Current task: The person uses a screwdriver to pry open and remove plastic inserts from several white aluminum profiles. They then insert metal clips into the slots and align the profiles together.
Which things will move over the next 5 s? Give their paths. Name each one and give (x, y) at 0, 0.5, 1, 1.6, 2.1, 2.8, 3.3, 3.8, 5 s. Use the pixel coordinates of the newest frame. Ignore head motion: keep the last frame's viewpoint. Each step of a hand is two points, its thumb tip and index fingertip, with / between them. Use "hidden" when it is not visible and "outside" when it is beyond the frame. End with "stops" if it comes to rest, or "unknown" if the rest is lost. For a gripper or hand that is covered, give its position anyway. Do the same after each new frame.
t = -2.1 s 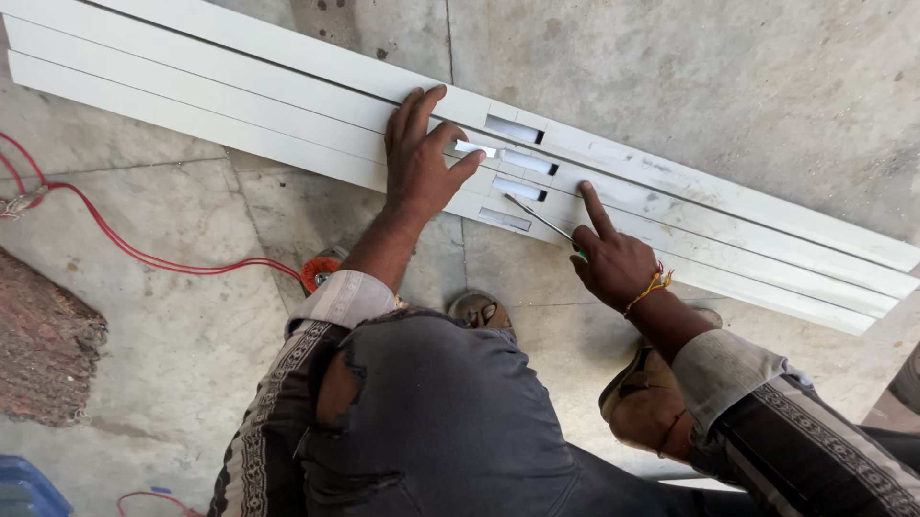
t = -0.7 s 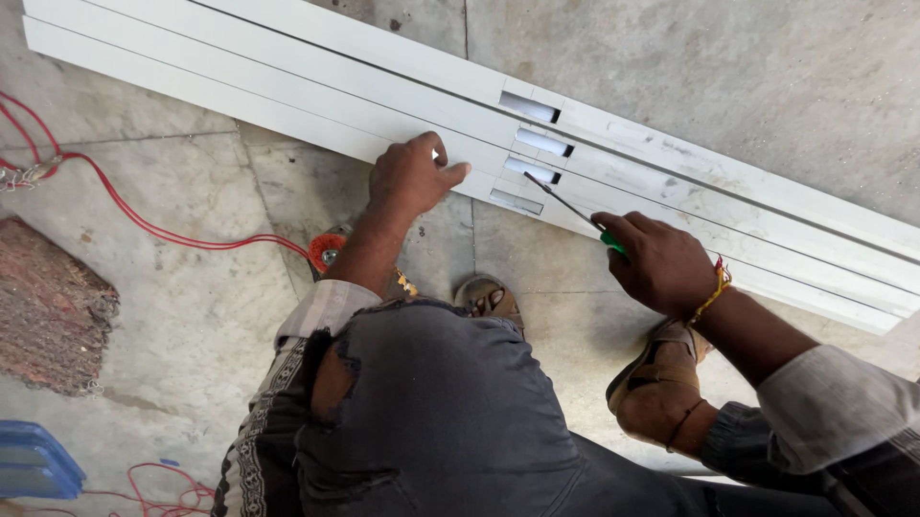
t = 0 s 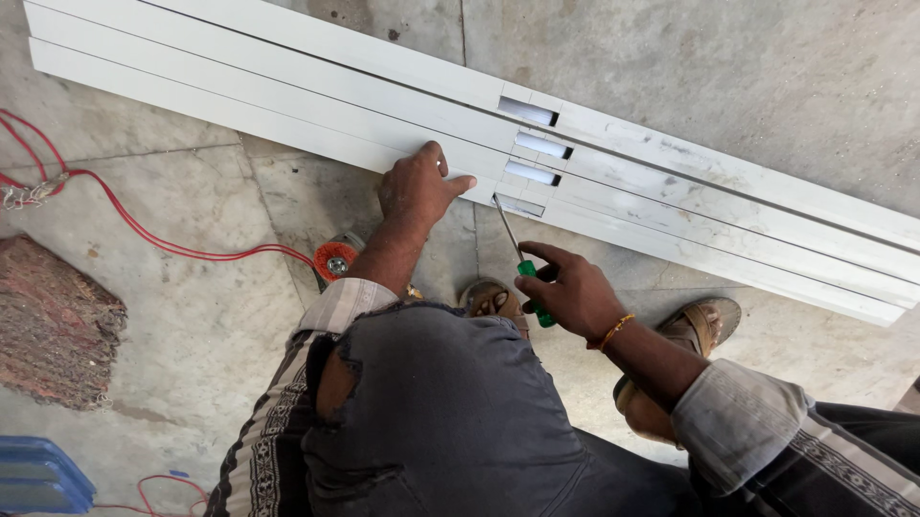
green-handled screwdriver: (522, 261) (508, 253) (503, 248) (484, 241) (435, 213) (527, 255) (599, 240) (641, 194) (615, 216)
small white cut-out strip: (519, 205) (519, 205) (519, 205) (519, 205) (518, 205) (560, 223) (565, 218) (578, 227) hidden
left hand: (474, 184)/(442, 173) (475, 182)/(442, 173) (474, 183)/(441, 175) (463, 187)/(439, 173) (463, 188)/(437, 178) (464, 187)/(439, 174) (489, 192)/(472, 174) (556, 223)/(560, 219) (491, 220)/(495, 201)
right hand: (520, 281)/(523, 248) (509, 245)/(492, 248) (511, 248)/(485, 250) (482, 232)/(466, 236) (425, 179)/(419, 214) (516, 232)/(504, 251) (585, 278)/(584, 278) (610, 232)/(638, 228) (603, 248)/(618, 222)

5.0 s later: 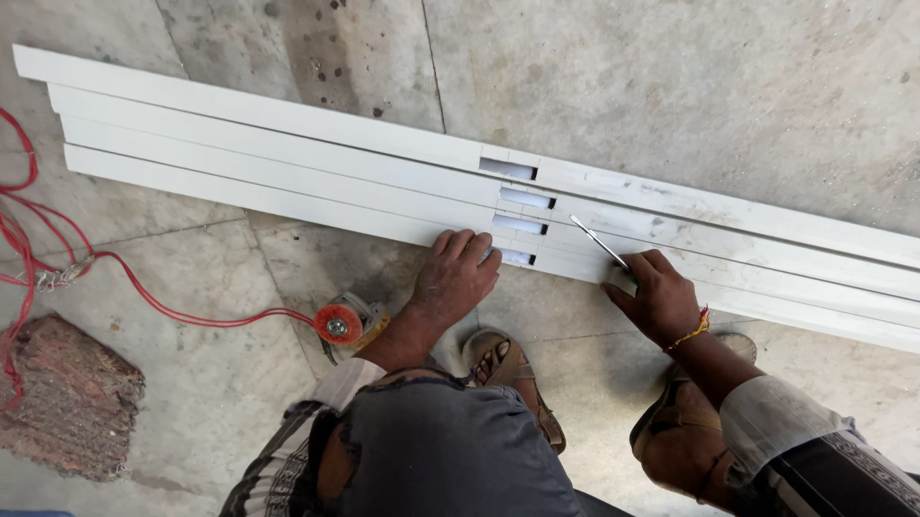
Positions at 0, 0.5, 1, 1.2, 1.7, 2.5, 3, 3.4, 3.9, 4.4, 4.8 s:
green-handled screwdriver: (615, 256) (637, 242) (632, 242) (630, 242) (618, 244) (627, 244) (610, 210) (605, 231) (610, 227) (630, 247) (645, 169)
white slotted aluminum profile: (490, 190) (490, 190) (490, 190) (490, 190) (490, 190) (490, 190) (490, 190) (492, 200) (489, 219) (496, 230) (502, 236)
white slotted aluminum profile: (483, 217) (483, 217) (487, 219) (486, 219) (488, 230) (490, 245) (497, 247) stops
white slotted aluminum profile: (476, 247) (479, 268) (488, 263) stops
left hand: (491, 268)/(494, 250) (498, 278)/(496, 246) (505, 234)/(509, 226) (503, 233)/(503, 231) (505, 247)/(497, 247) (482, 251)/(494, 236) (510, 244)/(504, 238) (509, 236)/(498, 237) (507, 234)/(528, 200) (515, 238)/(522, 199) (506, 255)/(514, 217)
right hand: (607, 289)/(620, 261) (627, 269)/(638, 249) (622, 272)/(633, 248) (619, 276)/(632, 246) (620, 267)/(626, 248) (626, 259)/(633, 246) (611, 246)/(627, 212) (619, 247)/(630, 217) (622, 252)/(625, 232) (639, 265)/(631, 247) (642, 205)/(658, 163)

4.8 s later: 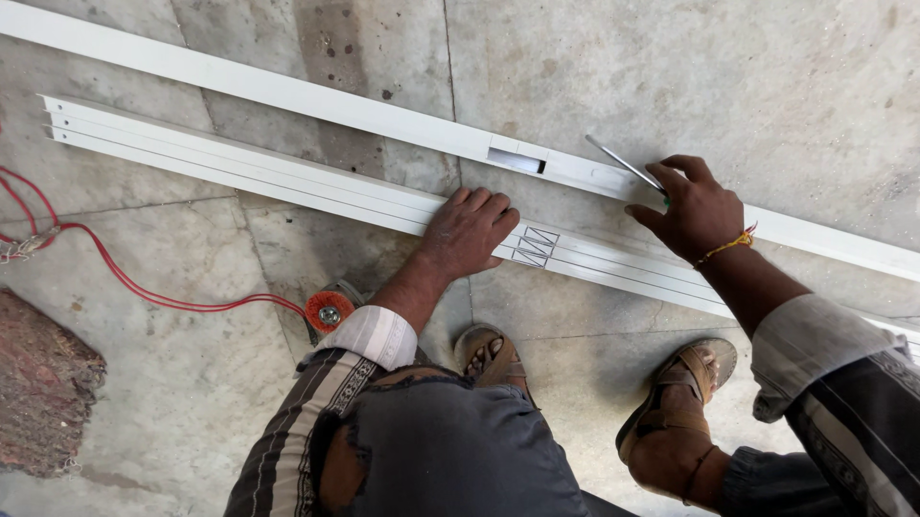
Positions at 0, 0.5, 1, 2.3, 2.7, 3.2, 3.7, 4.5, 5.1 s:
green-handled screwdriver: (640, 175) (668, 215) (676, 241) (623, 266) (622, 265) (615, 258) (614, 263) (614, 266) (612, 275)
white slotted aluminum profile: (486, 148) (508, 185) (530, 217) (541, 220) stops
left hand: (498, 253)/(509, 215) (525, 276)/(533, 187) (517, 262)/(520, 189) (521, 263)/(523, 204) stops
right hand: (635, 210)/(652, 170) (669, 253)/(662, 221) (683, 271)/(673, 252) (644, 300)/(635, 272) (645, 301)/(630, 266) (641, 289)/(623, 262) (643, 296)/(622, 267) (635, 298)/(616, 266) (644, 311)/(616, 279)

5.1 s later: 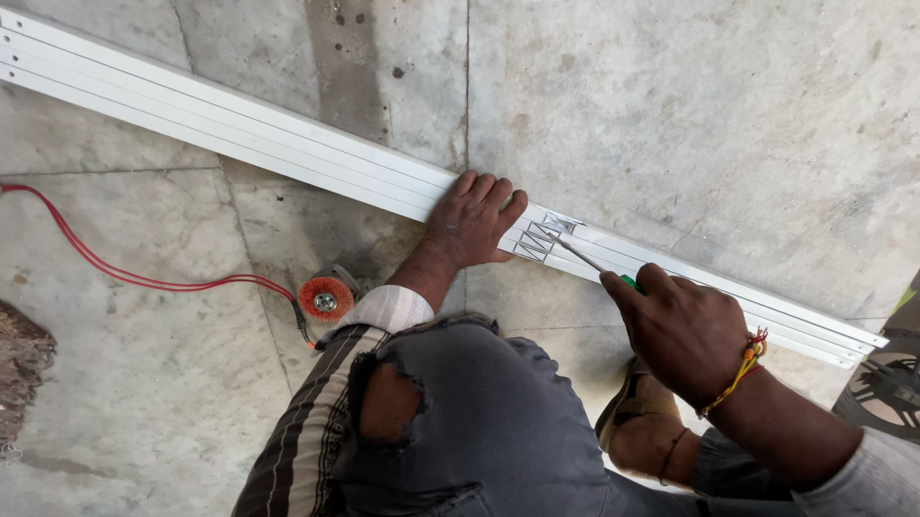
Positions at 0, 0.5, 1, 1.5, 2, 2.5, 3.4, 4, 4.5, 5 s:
green-handled screwdriver: (604, 271) (599, 270) (603, 273) (594, 271) (592, 264) (594, 281) (583, 276) (583, 279) (568, 279) (577, 282)
right hand: (632, 307)/(607, 275) (621, 304)/(601, 270) (631, 305)/(607, 273) (621, 306)/(600, 274) (611, 295)/(597, 270) (612, 312)/(597, 284) (607, 303)/(587, 277) (609, 309)/(589, 281) (583, 313)/(577, 284) (604, 315)/(583, 286)

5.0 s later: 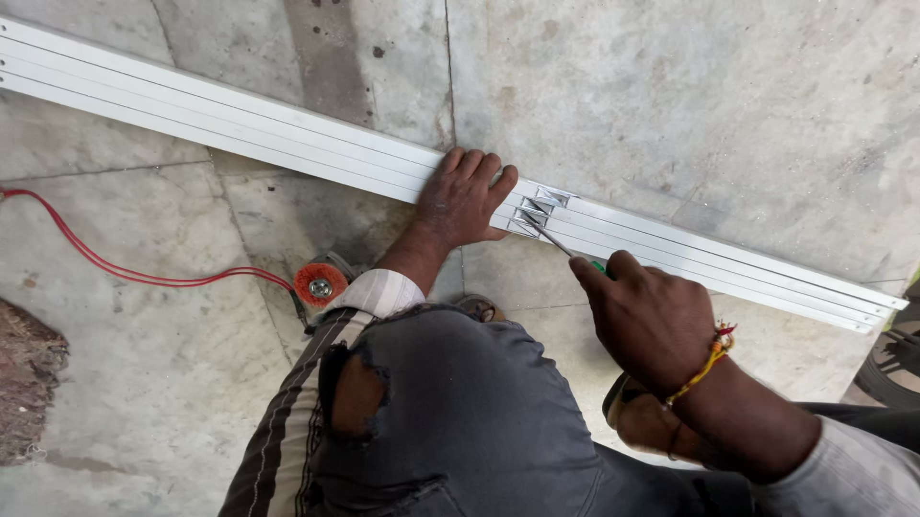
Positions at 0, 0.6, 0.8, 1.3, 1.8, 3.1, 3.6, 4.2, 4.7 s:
green-handled screwdriver: (575, 257) (577, 264) (570, 261) (579, 267) (563, 262) (691, 147) (840, 100) outside outside
white slotted aluminum profile: (528, 188) (528, 188) (528, 188) (528, 188) (528, 188) (552, 162) (696, 160) outside outside
left hand: (499, 229)/(506, 171) (501, 229)/(508, 170) (500, 230)/(507, 170) (504, 230)/(509, 171) (502, 231)/(507, 172) (545, 177)/(544, 172) (633, 160)/(690, 147) (672, 59)/(693, 10) (750, 101)/(776, 58)
right hand: (604, 289)/(581, 262) (604, 295)/(586, 272) (582, 291)/(581, 273) (605, 295)/(584, 267) (582, 290)/(572, 268) (666, 204)/(674, 180) (800, 228)/(841, 173) outside outside

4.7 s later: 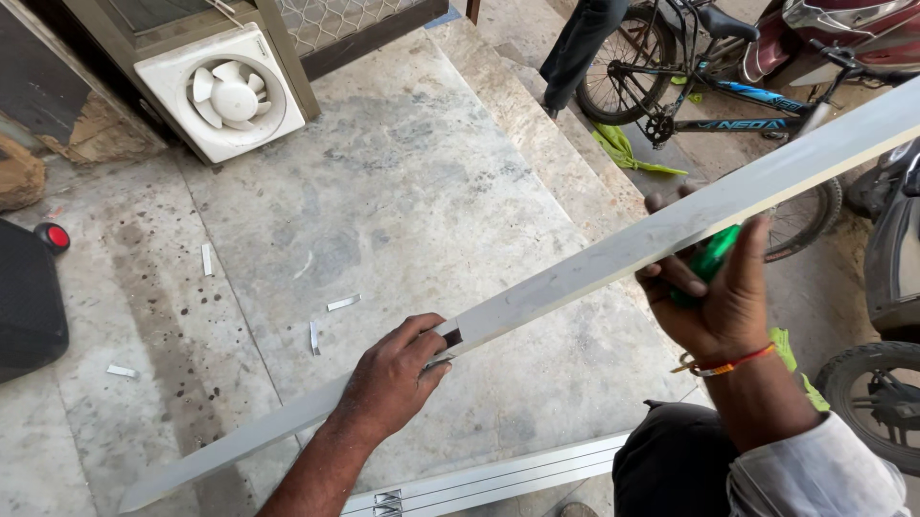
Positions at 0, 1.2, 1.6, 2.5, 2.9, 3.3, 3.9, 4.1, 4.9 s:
green-handled screwdriver: (707, 256) (652, 283) (679, 282) (695, 277) (692, 279) (663, 289) (665, 294) (663, 292) (681, 282)
white slotted aluminum profile: (428, 343) (408, 331) (419, 335) (430, 338) (428, 341) (414, 346) (414, 350) (414, 349) (424, 348)
left hand: (447, 373)/(442, 350) (416, 373)/(413, 330) (435, 359)/(427, 338) (452, 358)/(438, 335) (456, 361)/(431, 340) (435, 371)/(418, 354) (419, 364)/(423, 346) (420, 359)/(420, 348) (438, 368)/(433, 346)
right hand: (765, 221)/(704, 209) (653, 232)/(635, 231) (684, 229)/(675, 240) (707, 225)/(683, 239) (710, 229)/(691, 246) (672, 237)/(657, 235) (673, 239)/(652, 242) (671, 235)/(650, 238) (687, 225)/(679, 227)

